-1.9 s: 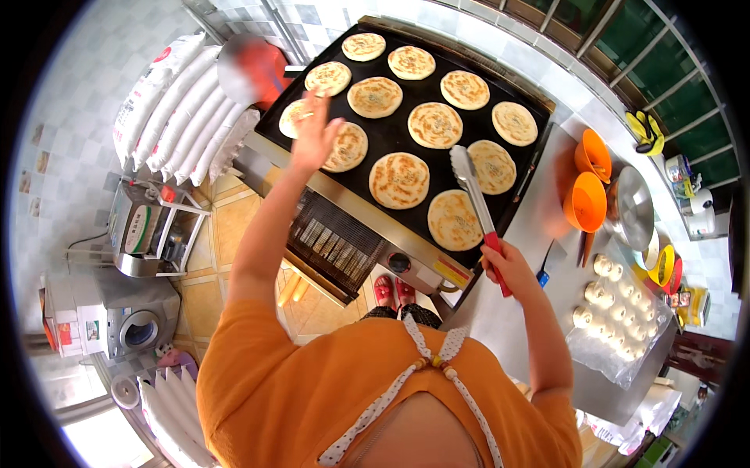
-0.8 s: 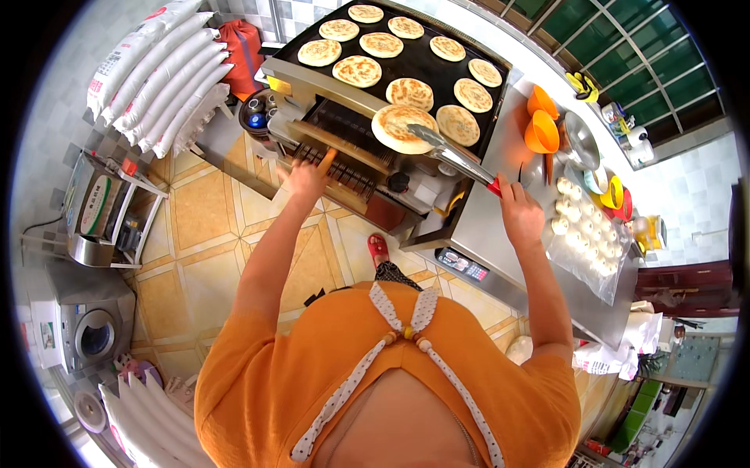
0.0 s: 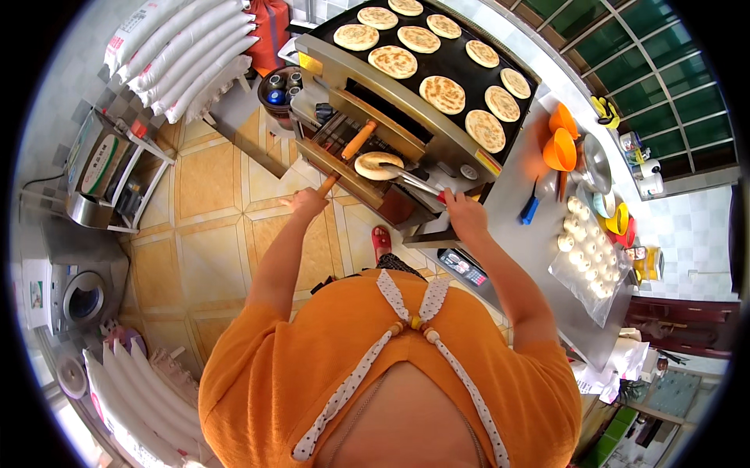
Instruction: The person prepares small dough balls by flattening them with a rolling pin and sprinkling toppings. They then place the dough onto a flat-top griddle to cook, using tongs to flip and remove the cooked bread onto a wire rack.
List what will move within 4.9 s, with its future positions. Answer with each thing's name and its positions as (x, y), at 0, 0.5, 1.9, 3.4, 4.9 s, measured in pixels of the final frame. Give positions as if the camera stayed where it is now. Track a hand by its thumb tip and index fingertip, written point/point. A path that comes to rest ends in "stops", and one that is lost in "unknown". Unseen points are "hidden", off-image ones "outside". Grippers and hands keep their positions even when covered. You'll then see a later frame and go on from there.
metal tongs with red handle: (417, 183) (440, 182) (416, 193) (475, 57) (377, 232)
wire rack drawer with wooden handle: (352, 158) (339, 177) (342, 177) (337, 176) (335, 183)
round flatbread: (379, 166) (344, 130) stops
round flatbread: (418, 39) (418, 39) (380, 171) (386, 150) (386, 150)
round flatbread: (443, 26) (443, 26) hidden (448, 19) (326, 161)
left hand: (328, 204)/(313, 200) (298, 237)/(285, 231) (302, 230)/(291, 225) (297, 242)/(287, 238) (294, 246)/(285, 242)
right hand: (454, 206)/(448, 191) (467, 198)/(468, 183) (456, 223)/(450, 204) (489, 88)/(484, 89) (388, 257)/(387, 261)

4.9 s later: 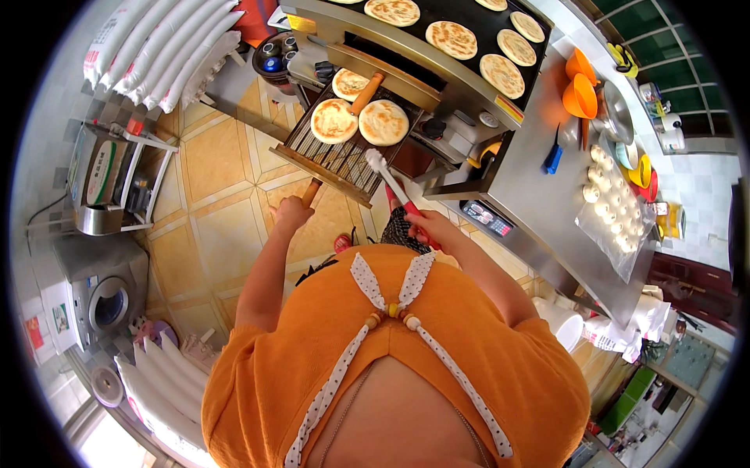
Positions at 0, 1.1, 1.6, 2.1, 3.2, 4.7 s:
metal tongs with red handle: (396, 190) (506, 41) (508, 12) (429, 171) (397, 164) (507, 64)
round flatbread: (491, 2) (491, 2) outside (383, 154) (390, 116) (390, 116)
right hand: (410, 215)/(409, 219) (509, 47)/(499, 54) (511, 39)/(511, 42) (482, 197)/(472, 177) (425, 186)/(430, 176) (523, 89)/(520, 101)

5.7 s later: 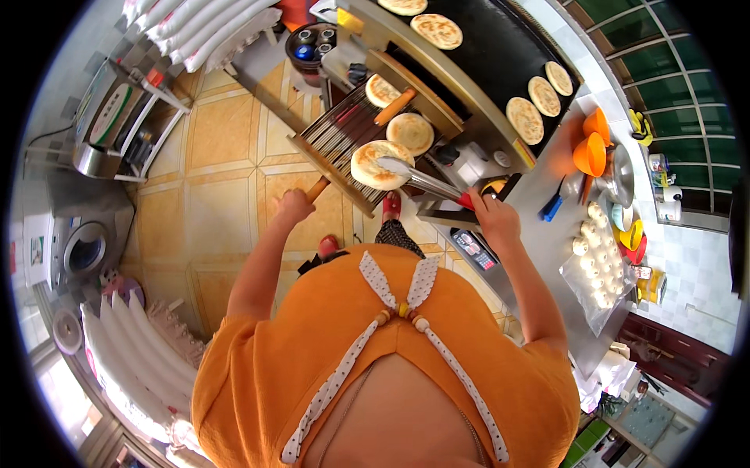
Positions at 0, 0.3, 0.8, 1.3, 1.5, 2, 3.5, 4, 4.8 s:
metal tongs with red handle: (430, 184) (404, 152) (512, 111) (479, 55) (490, 109) (417, 193) (371, 167) (415, 144) (404, 158)
wire rack drawer with wooden handle: (363, 146) (365, 143) (364, 152) (359, 149) (361, 146) (367, 141) (348, 155) stops
round flatbread: (383, 91) (383, 91) (383, 91) (383, 91) (383, 91) (383, 91) (383, 91) (383, 91) (352, 117)
round flatbread: (381, 165) (350, 123) (318, 147) stops
round flatbread: (437, 30) (437, 30) (437, 30) (439, 14) (442, 50) (380, 164) (364, 178) stops
left hand: (310, 208)/(303, 203) (312, 206)/(305, 201) (309, 214)/(300, 206) (308, 215)/(299, 207) (310, 211)/(301, 204) (312, 202)/(305, 196) (292, 230)/(288, 225) (292, 232)/(289, 228) (286, 237)/(283, 234)
right hand: (484, 208)/(472, 186) (446, 183)/(439, 165) (524, 134)/(513, 142) (496, 89)/(489, 92) (514, 161)/(516, 149) (452, 226)/(450, 209) (392, 202)/(396, 205) (417, 162)/(420, 169) (427, 181)/(416, 190)

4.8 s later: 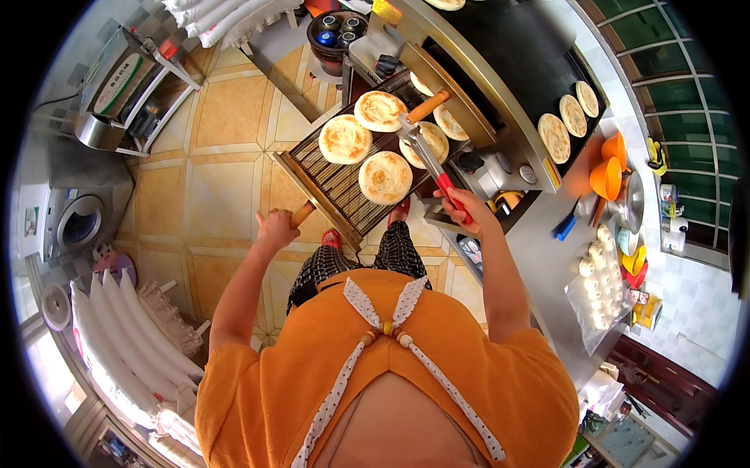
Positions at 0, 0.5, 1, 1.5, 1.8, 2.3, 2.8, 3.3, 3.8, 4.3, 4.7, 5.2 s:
metal tongs with red handle: (429, 161) (409, 156) (387, 191) (379, 215) (399, 194) (393, 172) (407, 163) (384, 189) (387, 182) (370, 193) (397, 226) (423, 219)
round flatbread: (381, 111) (389, 112) (346, 164) (336, 174) (378, 138) (392, 110) (396, 103) stops
round flatbread: (346, 139) (346, 139) (346, 139) (346, 139) (346, 139) (346, 139) (346, 139) (338, 169) (348, 138) (357, 145) stops
right hand: (451, 188)/(437, 195) (419, 190)/(411, 191) (425, 227)/(424, 205) (405, 247)/(394, 249) (403, 227)/(395, 228) (398, 198)/(386, 200) (434, 184)/(428, 192) (435, 214)/(428, 193) (405, 211)/(393, 214) (394, 222)/(398, 223) (424, 258)/(429, 256) (436, 264)/(439, 263)

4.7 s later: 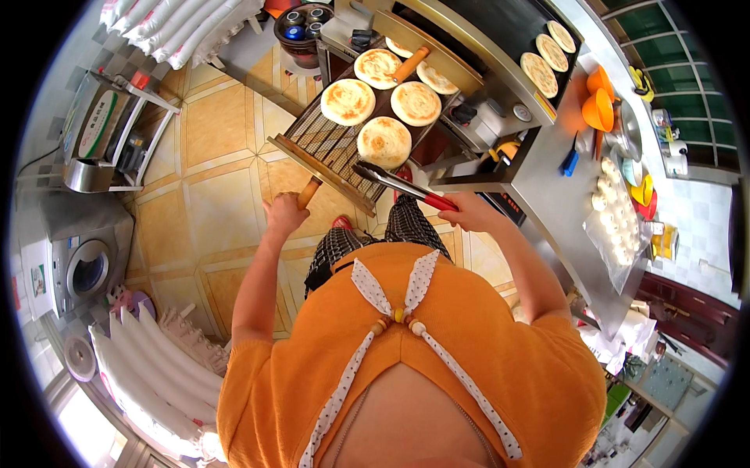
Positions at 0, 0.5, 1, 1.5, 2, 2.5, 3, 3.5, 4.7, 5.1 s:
metal tongs with red handle: (405, 187) (430, 175) (460, 181) (522, 173) (545, 139) (577, 96) (580, 105) (577, 96) (583, 146) (594, 139)
wire rack drawer with wooden handle: (357, 126) (364, 118) (382, 95) (393, 84) (384, 81) (461, 39) hidden hidden hidden hidden
round flatbread: (560, 36) (560, 36) (560, 36) (560, 36) (560, 36) (560, 36) (560, 36) (560, 36) (560, 34) (540, 16)
left hand: (304, 213)/(299, 207) (307, 201)/(298, 200) (337, 160)/(325, 156) (393, 94)/(392, 72) (382, 98)/(382, 72) outside outside outside (568, 64)/(565, 44) (547, 44)/(541, 24)
right hand: (439, 214)/(444, 212) (454, 217)/(455, 216) (476, 227)/(474, 229) (524, 226)/(522, 223) (547, 191)/(543, 186) (575, 142)/(571, 131) (566, 135)/(562, 130) (563, 123)/(559, 120) (572, 167)/(568, 163) (582, 164)/(576, 160)

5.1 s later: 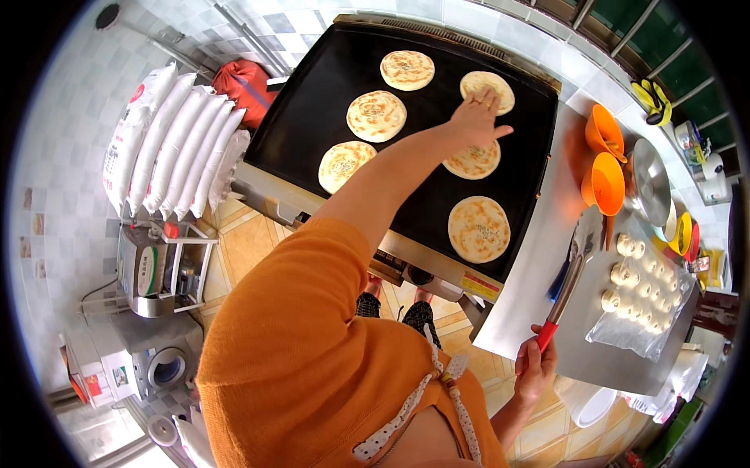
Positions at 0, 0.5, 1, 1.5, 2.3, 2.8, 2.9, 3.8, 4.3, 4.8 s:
metal tongs with red handle: (565, 287) (546, 262) (529, 234) (530, 233) (500, 236) (519, 242) (522, 248) (529, 259) (571, 325) (579, 322)
round flatbread: (407, 70) (409, 70) (336, 56) (395, 68) stops
round flatbread: (376, 116) (376, 116) (376, 116) (376, 116) (303, 105) (366, 117) (374, 112) stops
round flatbread: (347, 166) (347, 166) (347, 166) (347, 166) (347, 166) (347, 166) (347, 166) (334, 157) (345, 147) (345, 147)
round flatbread: (478, 228) (478, 228) (478, 228) (478, 228) (478, 228) (478, 228) (478, 228) (478, 228) (504, 188) (523, 129)
left hand: (509, 129)/(496, 96) (434, 73)/(425, 51) (346, 50)/(331, 40) (426, 92)/(418, 68) (326, 98)/(327, 77) (395, 112)/(386, 84) (400, 142)/(397, 108) (363, 145)/(355, 109) (507, 185)/(519, 154) (529, 129)/(530, 105)
right hand: (534, 339)/(533, 327) (518, 327)/(518, 315) (509, 300)/(508, 289) (506, 308)/(507, 292) (478, 313)/(479, 299) (492, 325)/(492, 310) (494, 325)/(494, 311) (496, 334)/(501, 316) (536, 364)/(536, 352) (545, 362)/(543, 351)

